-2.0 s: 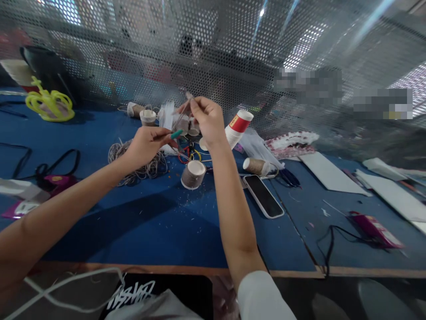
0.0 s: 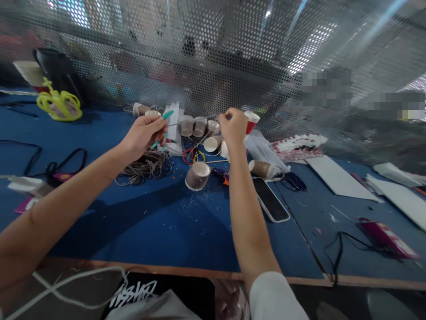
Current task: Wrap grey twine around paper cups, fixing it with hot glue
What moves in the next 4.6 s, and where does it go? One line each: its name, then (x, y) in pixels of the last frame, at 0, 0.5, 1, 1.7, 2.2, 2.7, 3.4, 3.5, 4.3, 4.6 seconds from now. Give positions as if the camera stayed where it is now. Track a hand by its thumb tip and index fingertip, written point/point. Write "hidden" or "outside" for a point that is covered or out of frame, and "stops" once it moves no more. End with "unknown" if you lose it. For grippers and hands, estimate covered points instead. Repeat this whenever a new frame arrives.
strand of grey twine: (193, 120) (210, 121) (201, 141) hidden hidden hidden (197, 146) (195, 145) hidden hidden
left hand: (178, 112)/(171, 130) (191, 167)/(183, 174) (195, 168)/(187, 176) (195, 159)/(192, 169) (192, 158)/(192, 168) (193, 158)/(193, 168) (191, 159)/(188, 164) (184, 157)/(183, 162) (197, 166)/(197, 139) (204, 188)/(210, 151)
right hand: (231, 114)/(225, 119) (258, 76)/(253, 79) (220, 120)/(226, 118) (218, 117)/(221, 127) (223, 132)/(216, 117) (220, 133)/(217, 124) (218, 130)/(218, 133) (218, 130)/(217, 134) (207, 173)/(209, 160) (199, 159)/(208, 166)

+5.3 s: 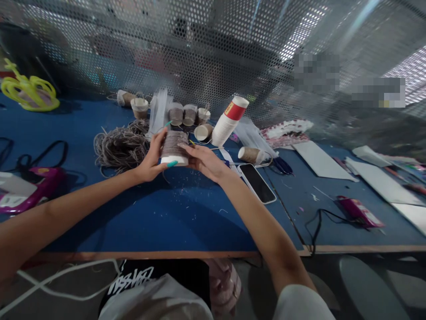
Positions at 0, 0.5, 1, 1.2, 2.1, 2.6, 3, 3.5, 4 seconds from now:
twine-wrapped paper cup: (175, 148) (173, 155) (172, 150) (173, 151) (175, 151) (175, 151) (175, 151) (169, 144) (160, 139)
blue hot glue gun: (225, 164) (220, 164) (220, 160) (226, 152) (214, 158) (215, 157) (216, 157) (222, 155) (215, 163)
left hand: (179, 164)/(176, 126) (180, 176)/(177, 138) (181, 168)/(174, 135) (182, 168)/(174, 135) (183, 170)/(177, 136) (183, 168)/(177, 136) (182, 168)/(176, 136) (177, 160)/(164, 129) (159, 146)/(154, 124)
right hand: (188, 144)/(182, 145) (221, 159)/(237, 166) (222, 166)/(229, 167) (223, 160)/(238, 161) (215, 169)/(229, 166) (217, 170)/(232, 166) (219, 169)/(233, 165) (223, 165)/(236, 163) (205, 168)/(208, 158)

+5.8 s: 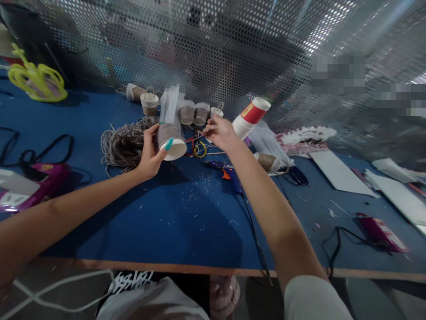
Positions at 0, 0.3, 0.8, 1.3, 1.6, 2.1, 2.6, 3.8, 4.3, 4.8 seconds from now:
twine-wrapped paper cup: (172, 141) (180, 152) (183, 158) stops
strand of grey twine: hidden (205, 130) (205, 146) (193, 129) (189, 136) (187, 140) (185, 139) (190, 150) (187, 151) (187, 152)
left hand: (175, 148)/(168, 124) (185, 157)/(182, 133) (192, 164)/(187, 139) (186, 138)/(191, 127) (192, 135)/(193, 140) (194, 139)/(190, 142) (197, 136)/(182, 146) (186, 170)/(180, 142) (184, 163)/(181, 145) (184, 163)/(183, 148)

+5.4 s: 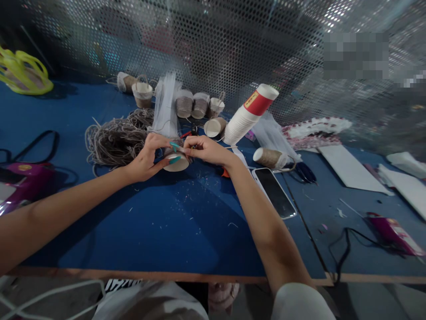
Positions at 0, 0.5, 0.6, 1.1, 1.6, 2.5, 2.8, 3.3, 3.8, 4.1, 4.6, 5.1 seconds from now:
twine-wrapped paper cup: (176, 156) (176, 157) (176, 157) (176, 157) (176, 156) (176, 156) (174, 155) (173, 149) (172, 141) (171, 139) (159, 132) (167, 144)
strand of grey twine: (181, 148) (181, 149) (181, 149) (181, 149) (182, 151) (183, 152) (180, 152) hidden hidden hidden (178, 158) (179, 167)
left hand: (179, 159)/(177, 145) (180, 159)/(179, 146) (179, 160)/(179, 147) (179, 160)/(180, 147) (177, 158)/(180, 150) (177, 159)/(180, 150) (181, 164)/(177, 137) (183, 170)/(175, 127) (185, 163)/(169, 124) (186, 159)/(172, 117) (178, 154)/(147, 117) (182, 165)/(161, 125)
right hand: (185, 151)/(194, 157) (185, 151)/(195, 158) (185, 151)/(195, 158) (187, 152)/(195, 157) (191, 153)/(194, 156) (189, 157)/(195, 157) (188, 153)/(193, 156) (191, 140)/(197, 138) (184, 165)/(181, 118) (180, 159)/(181, 121) (225, 144)/(238, 149) (232, 169)/(237, 174)

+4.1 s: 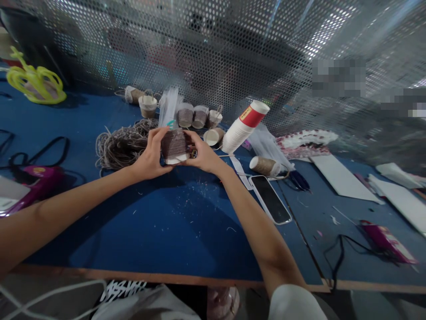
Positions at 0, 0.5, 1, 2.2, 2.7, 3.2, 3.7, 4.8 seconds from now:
twine-wrapped paper cup: (174, 147) (165, 140) (171, 151) (178, 155) (178, 155) (178, 153) (177, 152) (180, 158)
blue hot glue gun: (226, 179) (226, 179) (228, 174) (220, 171) (222, 172) (226, 170) (232, 168) (226, 172)
strand of grey twine: hidden (180, 164) (181, 172) (182, 181) (181, 181) (180, 180) (179, 178) (183, 184)
left hand: (188, 165)/(177, 127) (180, 160)/(155, 127) (184, 171)/(166, 134) (192, 176)/(181, 140) (189, 173)/(180, 141) (191, 173)/(178, 141) (189, 173)/(176, 141) (193, 176)/(187, 136)
right hand: (182, 165)/(184, 131) (223, 152)/(236, 157) (230, 176)/(235, 180) (220, 180)/(234, 182) (222, 181)/(234, 181) (227, 179)/(238, 181) (231, 178)/(242, 180) (224, 171)/(245, 170)

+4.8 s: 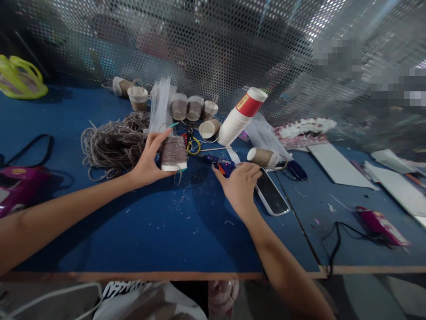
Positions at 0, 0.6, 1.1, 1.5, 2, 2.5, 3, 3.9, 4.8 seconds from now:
twine-wrapped paper cup: (174, 153) (181, 166) (179, 162) (178, 158) (178, 156) (179, 157) (183, 162) (182, 159) (171, 142)
blue hot glue gun: (223, 165) (218, 163) (218, 163) (218, 163) (218, 163) (218, 163) (218, 163) (218, 163) (234, 157)
strand of grey twine: (178, 180) hidden hidden hidden hidden hidden hidden hidden (184, 172)
left hand: (188, 171)/(180, 129) (193, 182)/(197, 143) (190, 182)/(192, 141) (189, 178)/(187, 139) (189, 177)/(185, 137) (190, 179)/(187, 139) (186, 189)/(186, 143) (188, 179)/(187, 142) (183, 161)/(170, 130)
right hand: (221, 164)/(243, 163) (194, 180)/(212, 158) (212, 188)/(214, 178) (212, 190)/(209, 192) (233, 177)/(222, 181) (226, 175)/(217, 184) (193, 194)/(217, 150) (200, 187)/(218, 152) (226, 164)/(246, 166)

